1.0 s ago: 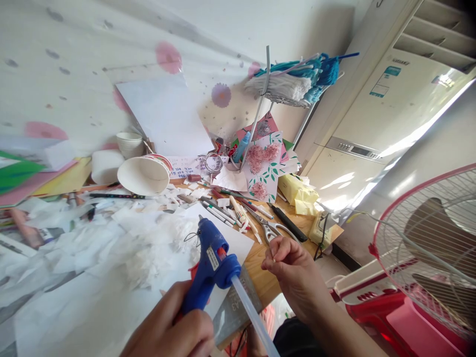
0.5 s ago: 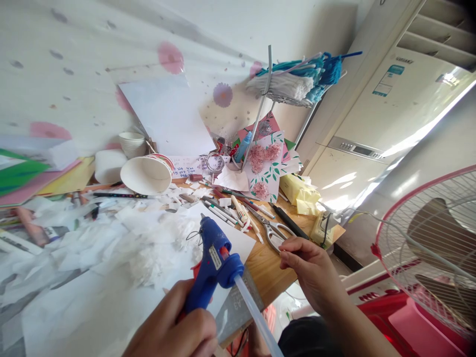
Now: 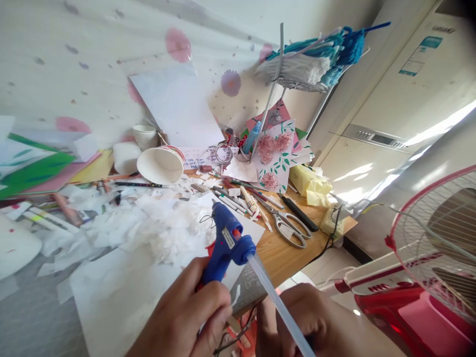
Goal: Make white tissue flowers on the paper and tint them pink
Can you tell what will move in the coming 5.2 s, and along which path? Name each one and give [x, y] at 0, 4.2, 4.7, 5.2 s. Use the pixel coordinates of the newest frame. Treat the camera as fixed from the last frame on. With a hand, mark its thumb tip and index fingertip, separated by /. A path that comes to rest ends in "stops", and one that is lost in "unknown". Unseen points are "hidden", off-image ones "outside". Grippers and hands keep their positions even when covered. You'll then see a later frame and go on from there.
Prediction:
blue hot glue gun: hidden [318, 198] [309, 200] [311, 205]
right hand: outside [310, 201]/[311, 201] [304, 202]/[307, 201] [313, 216]/[316, 211]

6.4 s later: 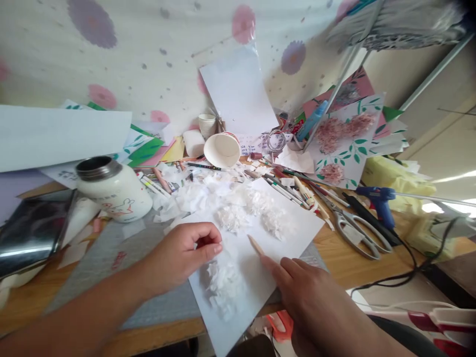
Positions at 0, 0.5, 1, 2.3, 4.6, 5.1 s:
pointed wooden stick: [262, 254] [310, 287] hidden [292, 274] hidden [310, 253]
small white tissue square: [228, 247] [234, 271] [235, 285] [236, 276] hidden hidden
left hand: [222, 246]/[215, 255] [228, 265]/[221, 276] [226, 268]/[225, 280] [228, 295]/[228, 308] [218, 182]/[215, 177] [219, 226]/[221, 216]
right hand: [289, 285]/[259, 260] [300, 288]/[290, 281] unknown

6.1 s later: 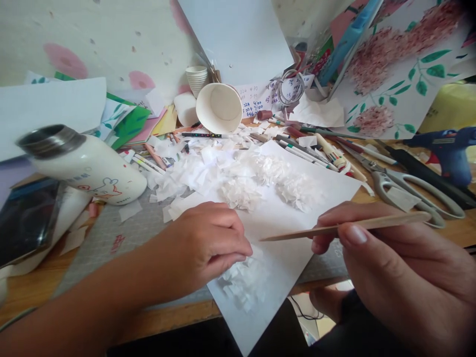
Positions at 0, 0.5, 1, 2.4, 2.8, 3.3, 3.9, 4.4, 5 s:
pointed wooden stick: [346, 227] [309, 234] [303, 233] [289, 244] [271, 232] [272, 234] [353, 203] [329, 234] [320, 270]
small white tissue square: [254, 254] [249, 263] [249, 265] hidden hidden hidden hidden hidden hidden
left hand: [245, 248]/[250, 260] [244, 252]/[241, 268] [246, 259]/[244, 275] [235, 232]/[239, 241] [233, 228]/[236, 237] [230, 230]/[233, 239] [230, 245]/[239, 242] [228, 300]/[250, 261] [220, 245]/[221, 254]
right hand: [333, 229]/[319, 226] [303, 232]/[298, 254] [293, 228]/[283, 238] [277, 248]/[275, 269] [260, 231]/[266, 252] [268, 225]/[270, 249] [362, 181]/[352, 197] [328, 228]/[326, 245] [316, 271]/[296, 265]

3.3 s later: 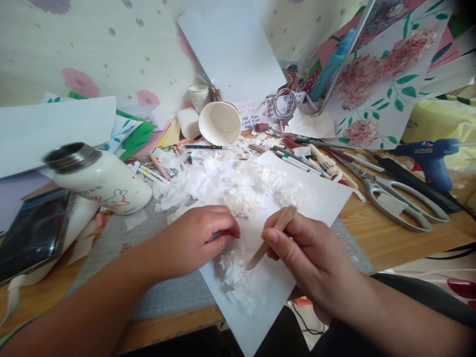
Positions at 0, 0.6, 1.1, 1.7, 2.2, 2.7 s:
pointed wooden stick: [271, 238] [341, 209] [321, 237] [317, 272] [279, 265] [328, 284]
left hand: [233, 236]/[235, 244] [233, 250]/[241, 248] [232, 304]/[252, 265] [223, 250]/[225, 259] [216, 223]/[221, 231] [210, 210]/[223, 211]
right hand: [268, 229]/[270, 251] [347, 189]/[340, 204] [321, 231]/[320, 247] [313, 273]/[295, 268] [287, 266]/[287, 280] [303, 295]/[276, 274]

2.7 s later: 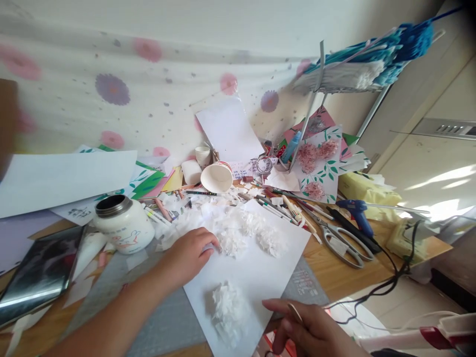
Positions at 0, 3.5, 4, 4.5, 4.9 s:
pointed wooden stick: [295, 311] [285, 229] [286, 231] [280, 230] [275, 229]
white paper sheet with tissue flowers: [245, 273] [257, 251] [259, 268] [253, 265] [247, 261]
red and white paper bowl: [217, 178] [213, 179] [207, 177] [200, 176] [200, 176]
left hand: [208, 251]/[218, 252] [222, 165]/[220, 166] unknown
right hand: [275, 317]/[259, 311] [282, 236]/[270, 234] [275, 237]/[274, 238] unknown

